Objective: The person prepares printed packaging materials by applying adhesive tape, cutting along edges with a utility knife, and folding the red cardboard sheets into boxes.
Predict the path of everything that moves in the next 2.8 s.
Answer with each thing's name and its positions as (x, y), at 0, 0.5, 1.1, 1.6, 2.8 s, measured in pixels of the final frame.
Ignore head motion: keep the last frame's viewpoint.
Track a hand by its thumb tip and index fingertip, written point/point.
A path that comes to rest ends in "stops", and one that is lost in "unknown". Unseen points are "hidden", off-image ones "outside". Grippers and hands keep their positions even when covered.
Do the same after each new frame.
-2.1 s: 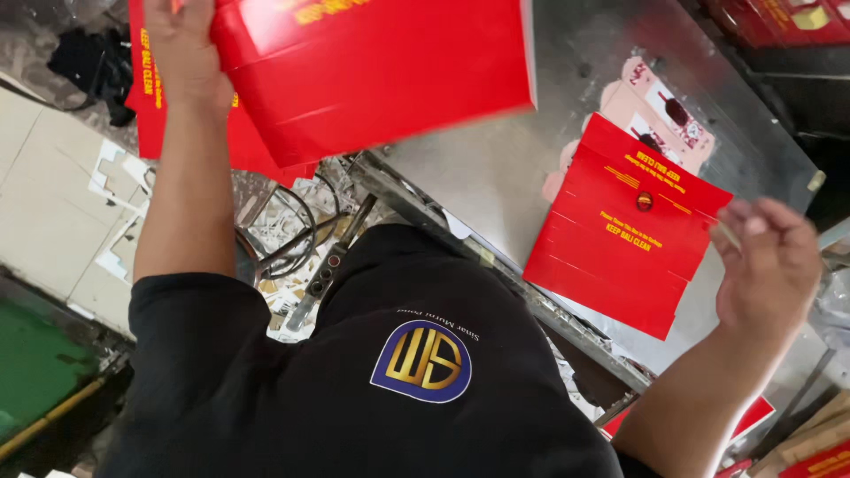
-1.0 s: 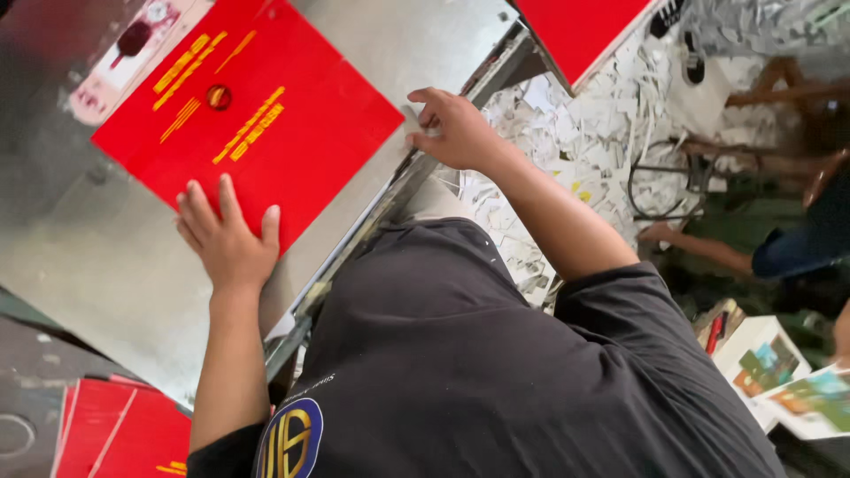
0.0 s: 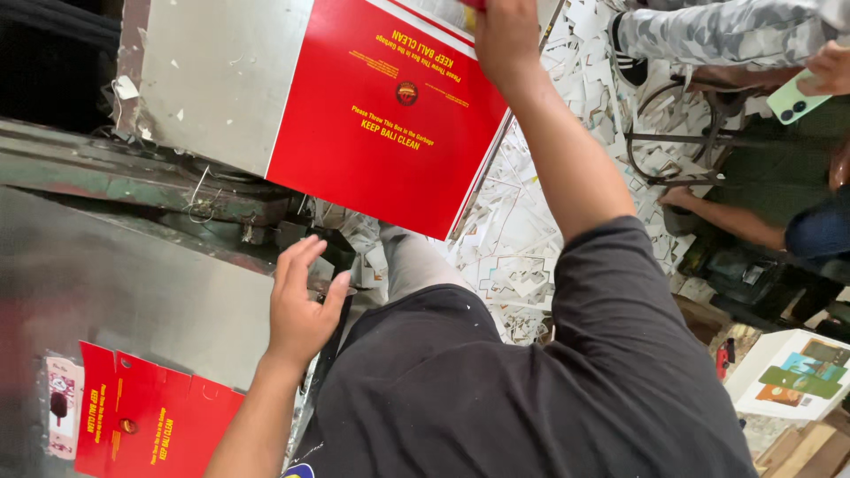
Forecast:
red utility knife: (473, 4) (367, 198) (287, 306) outside outside
yellowish adhesive tape roll: hidden outside (362, 85) outside (204, 475)
left hand: (342, 283)/(323, 250) (376, 231)/(380, 188) (316, 304)/(309, 282) outside outside/(156, 477)
right hand: (459, 23)/(474, 12) (393, 153)/(401, 92) (359, 126)/(377, 40) (191, 470)/outside (211, 468)/(191, 449)

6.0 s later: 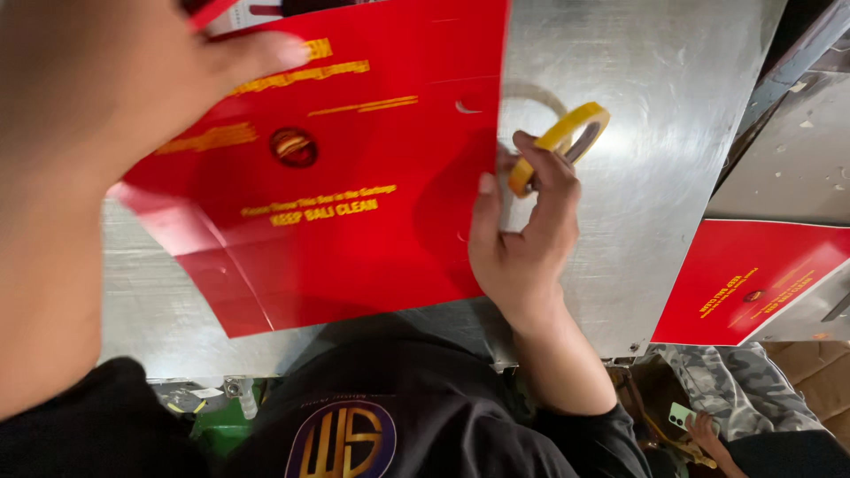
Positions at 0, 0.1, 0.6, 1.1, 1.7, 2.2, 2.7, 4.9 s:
red die-cut box blank: (303, 162) (247, 173) (274, 179) stops
red utility knife: hidden (109, 24) (466, 104) (510, 63) (477, 6) (413, 67) (434, 9) (393, 29)
yellowish adhesive tape roll: (559, 149) (541, 159) (424, 204) (415, 179) (416, 171) (420, 171) (418, 169) (414, 194)
right hand: (489, 185)/(527, 156) (517, 207)/(546, 170) (473, 208)/(460, 156) (466, 188)/(445, 133) (467, 180)/(449, 128) (473, 178)/(449, 128) (468, 178)/(448, 122) (457, 197)/(424, 146)

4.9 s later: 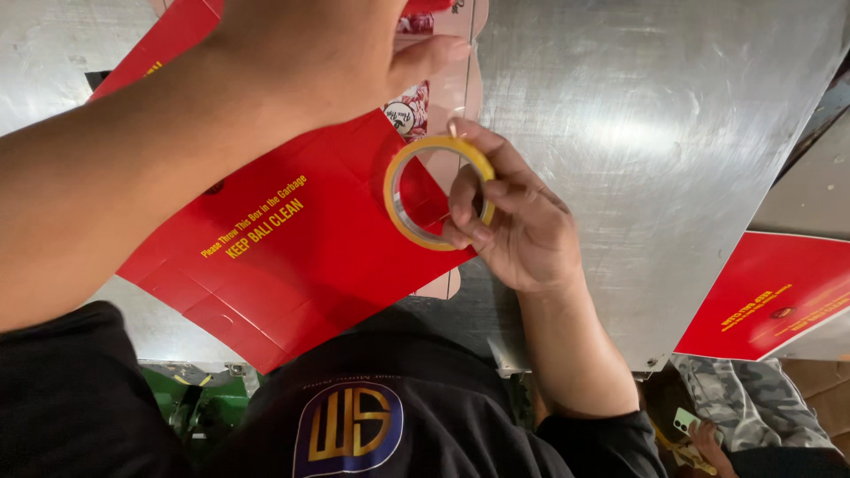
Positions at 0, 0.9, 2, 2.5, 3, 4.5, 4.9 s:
red die-cut box blank: (232, 199) (180, 293) (234, 264) (299, 284) (214, 301) (261, 320) (261, 320)
red utility knife: (428, 5) (186, 105) hidden hidden (229, 102) (473, 95) (446, 78)
yellowish adhesive tape roll: (440, 193) (495, 138) (453, 186) (464, 192) (481, 220) (456, 239) (457, 239)
left hand: (464, 54)/(400, 35) (269, 123)/(200, 83) unknown
right hand: (486, 199)/(453, 140) (515, 195)/(558, 92) (434, 230)/(472, 149) (451, 234)/(490, 188) (520, 226)/(522, 171) (509, 220)/(469, 185) (510, 221)/(469, 186)

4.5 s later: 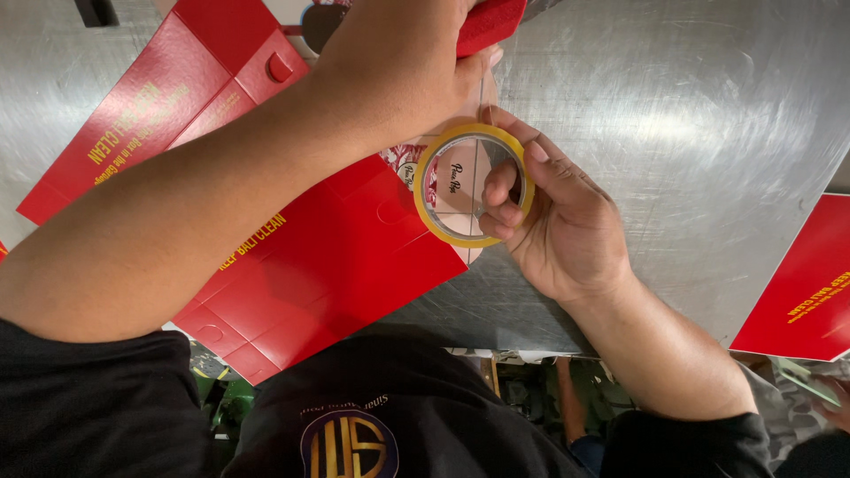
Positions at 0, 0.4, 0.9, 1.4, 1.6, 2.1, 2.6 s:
red utility knife: (491, 21) (462, 9) (432, 81) (469, 30) (481, 120) (494, 102) (502, 108)
yellowish adhesive tape roll: (474, 185) (475, 185) (483, 187) (492, 237) (484, 245) stops
left hand: (495, 55)/(473, 39) (505, 54)/(429, 40) (448, 98)/(406, 50) (490, 68)/(452, 36) (492, 167)/(475, 167) (486, 130)/(484, 117) (486, 134)/(481, 112)
right hand: (532, 157)/(488, 125) (534, 159)/(488, 127) (537, 166)/(496, 134) (541, 230)/(508, 185) (535, 239)/(500, 192) (528, 242)/(490, 196) (532, 243)/(491, 197)

